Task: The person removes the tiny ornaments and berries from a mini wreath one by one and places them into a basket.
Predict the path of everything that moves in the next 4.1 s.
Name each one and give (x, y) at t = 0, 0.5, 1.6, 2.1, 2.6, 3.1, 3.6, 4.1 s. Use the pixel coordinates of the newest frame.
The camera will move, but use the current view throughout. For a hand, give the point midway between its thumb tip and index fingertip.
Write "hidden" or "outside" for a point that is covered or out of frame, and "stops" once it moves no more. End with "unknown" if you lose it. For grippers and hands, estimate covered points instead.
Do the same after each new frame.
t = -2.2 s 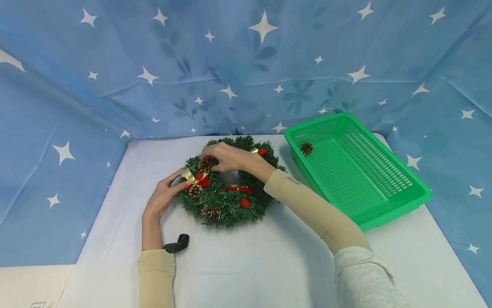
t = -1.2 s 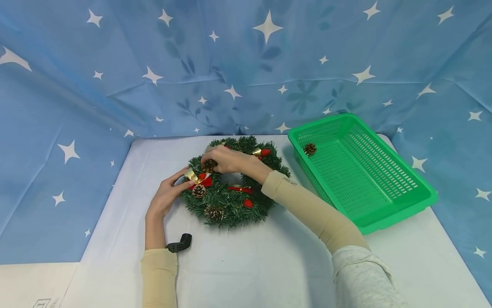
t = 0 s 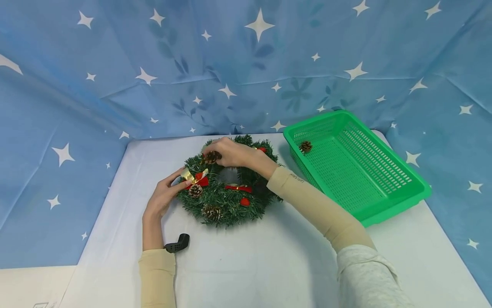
small brown pine cone: (212, 157) (221, 153) (243, 143) (250, 141) (257, 139) (266, 137) (277, 134) (291, 133)
right hand: (212, 158) (222, 153) (244, 143) (251, 142) (259, 141) (268, 138) (279, 136) (293, 134)

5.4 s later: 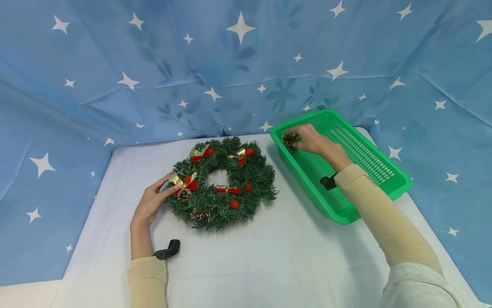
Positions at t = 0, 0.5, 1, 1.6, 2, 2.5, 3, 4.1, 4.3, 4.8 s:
right hand: (293, 140) (291, 142) (290, 142) (290, 140) (287, 138) (284, 138) (279, 140) (258, 157) (255, 160) (247, 169)

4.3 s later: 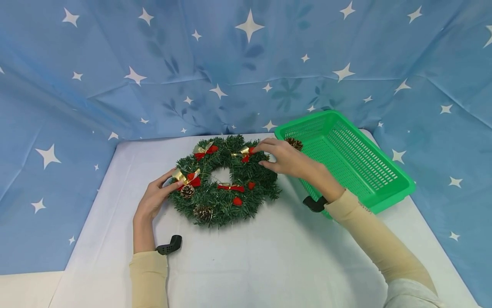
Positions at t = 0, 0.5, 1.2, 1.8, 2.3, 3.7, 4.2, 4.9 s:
small brown pine cone: (203, 212) (203, 212) (203, 212) (203, 212) (203, 212) (203, 215) (204, 213) (213, 201)
right hand: (260, 159) (252, 167) (239, 182) (229, 191) (220, 200) (203, 219) (204, 216) (210, 202)

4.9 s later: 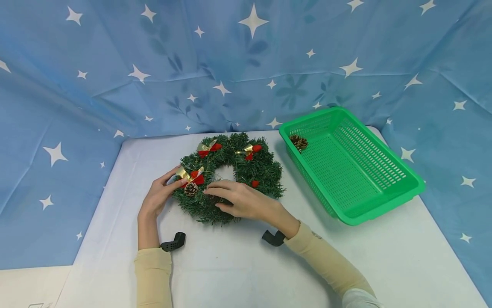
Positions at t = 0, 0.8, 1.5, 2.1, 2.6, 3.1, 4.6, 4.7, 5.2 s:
small brown pine cone: (217, 199) (231, 183) (243, 171) (253, 166) (260, 161) (268, 155) (296, 144) (299, 143) (303, 142)
right hand: (213, 200) (232, 183) (243, 172) (253, 167) (262, 162) (268, 157) (295, 144) (297, 144) (305, 143)

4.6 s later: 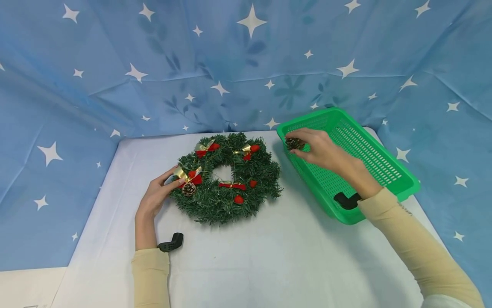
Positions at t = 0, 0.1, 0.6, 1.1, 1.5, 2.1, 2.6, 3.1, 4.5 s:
small brown pine cone: (294, 144) (297, 143) (301, 142) (303, 143) (305, 144) (304, 145) (303, 147) stops
right hand: (293, 144) (294, 144) (303, 143) (306, 144) (307, 145) (307, 146) (305, 148) (305, 149) (305, 152)

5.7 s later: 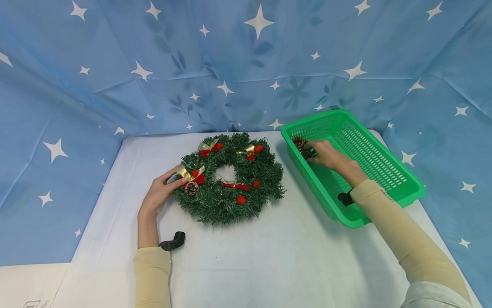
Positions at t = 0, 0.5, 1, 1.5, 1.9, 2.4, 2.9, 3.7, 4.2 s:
right hand: (310, 155) (311, 154) (312, 153) (312, 152) (312, 151) (311, 149) (311, 149) (307, 148) (301, 149)

